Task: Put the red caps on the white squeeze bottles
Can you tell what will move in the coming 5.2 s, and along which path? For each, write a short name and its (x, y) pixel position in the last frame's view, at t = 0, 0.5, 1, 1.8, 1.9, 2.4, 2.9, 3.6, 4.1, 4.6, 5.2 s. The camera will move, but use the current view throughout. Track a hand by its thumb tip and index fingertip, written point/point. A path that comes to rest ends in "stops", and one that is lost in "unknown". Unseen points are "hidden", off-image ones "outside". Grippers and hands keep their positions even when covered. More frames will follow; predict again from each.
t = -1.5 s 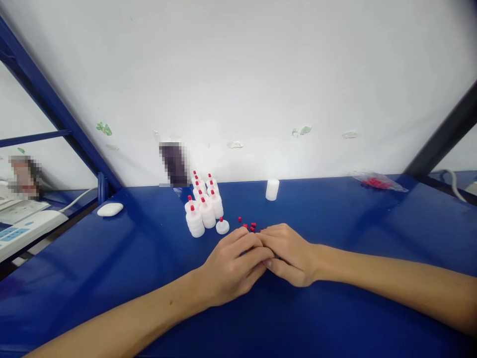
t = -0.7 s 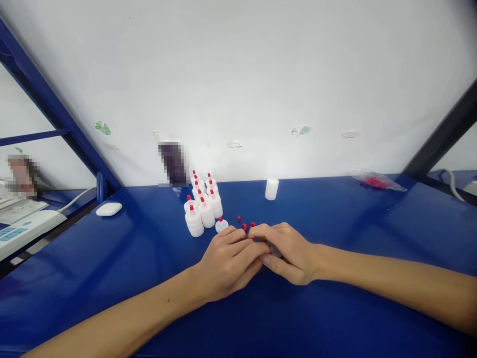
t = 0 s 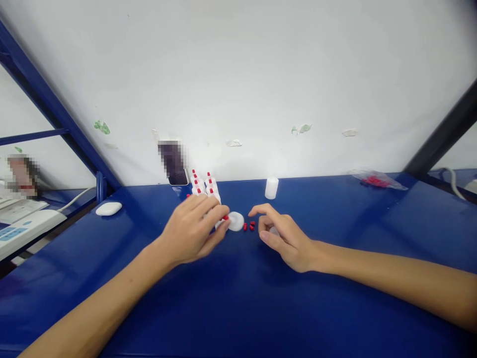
white nozzle lid: (236, 221) (223, 221) (219, 219) stops
white nozzle lid: hidden hidden (273, 235) hidden hidden hidden hidden hidden hidden (274, 277) hidden
small red cap: (238, 217) (238, 217) (241, 217) (245, 217) (250, 216) stops
left hand: (228, 222)/(229, 217) (219, 212)/(222, 209) (240, 236)/(248, 232) (236, 234)/(245, 222) (235, 234)/(246, 221) (222, 238)/(244, 226) unknown
right hand: (258, 235)/(249, 221) (262, 226)/(253, 221) (270, 226)/(257, 227) (257, 244)/(283, 247) (256, 243)/(283, 246) (268, 275)/(279, 272) (266, 279)/(266, 297) (267, 295)/(266, 293) (269, 287)/(238, 255) (262, 267)/(235, 228) (263, 265)/(235, 231)

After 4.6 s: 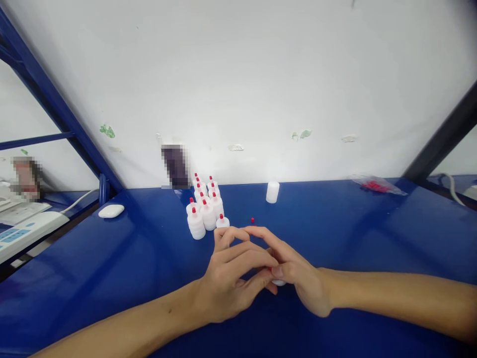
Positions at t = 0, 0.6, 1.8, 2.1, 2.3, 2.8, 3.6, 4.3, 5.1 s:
stack of white nozzle lids: (273, 192) (273, 192) (272, 193) (272, 193) (274, 194) (274, 195) (289, 221) (294, 231) (292, 230)
white nozzle lid: (279, 281) hidden (221, 219) stops
white nozzle lid: hidden hidden hidden hidden hidden hidden (289, 207) (297, 219) (222, 211)
small red cap: (241, 253) (241, 253) (241, 253) (259, 271) hidden hidden hidden hidden hidden
left hand: (274, 263)/(278, 270) (270, 266)/(281, 271) (216, 212)/(223, 208) (258, 270)/(255, 259) (268, 279)/(259, 269) (256, 256)/(259, 255) (283, 194)/(289, 193) (289, 213)/(308, 200) (224, 204)/(222, 204)
right hand: (267, 271)/(240, 232) (268, 269)/(240, 236) (275, 177)/(270, 174) (273, 177)/(268, 176) (270, 177)/(266, 176) (273, 185)/(269, 185) (284, 211)/(278, 213) (290, 205)/(285, 224) (283, 214)/(286, 232)

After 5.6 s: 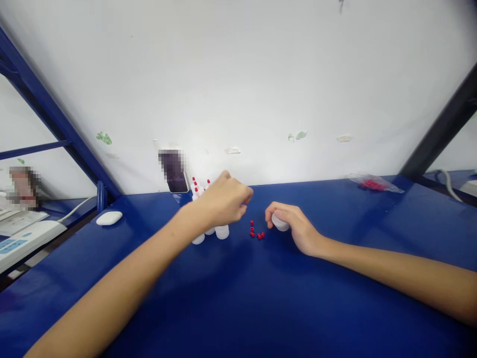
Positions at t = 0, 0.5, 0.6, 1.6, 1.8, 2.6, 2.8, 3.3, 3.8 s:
white nozzle lid: (279, 219) (279, 217) (279, 217) (280, 227) (253, 213) hidden hidden hidden (217, 216)
small red cap: (252, 223) (261, 209) (262, 207) hidden hidden hidden hidden hidden hidden
small red cap: (252, 235) (252, 235) (252, 235) (252, 235) (252, 235) hidden hidden hidden (283, 208)
left hand: (242, 206)/(242, 208) (251, 215)/(250, 220) (258, 211)/(256, 214) (272, 219)/(273, 223) (252, 210)/(238, 217) (252, 228)/(247, 229) (246, 227)/(244, 228) (253, 221)/(253, 225) (283, 211)/(282, 214)

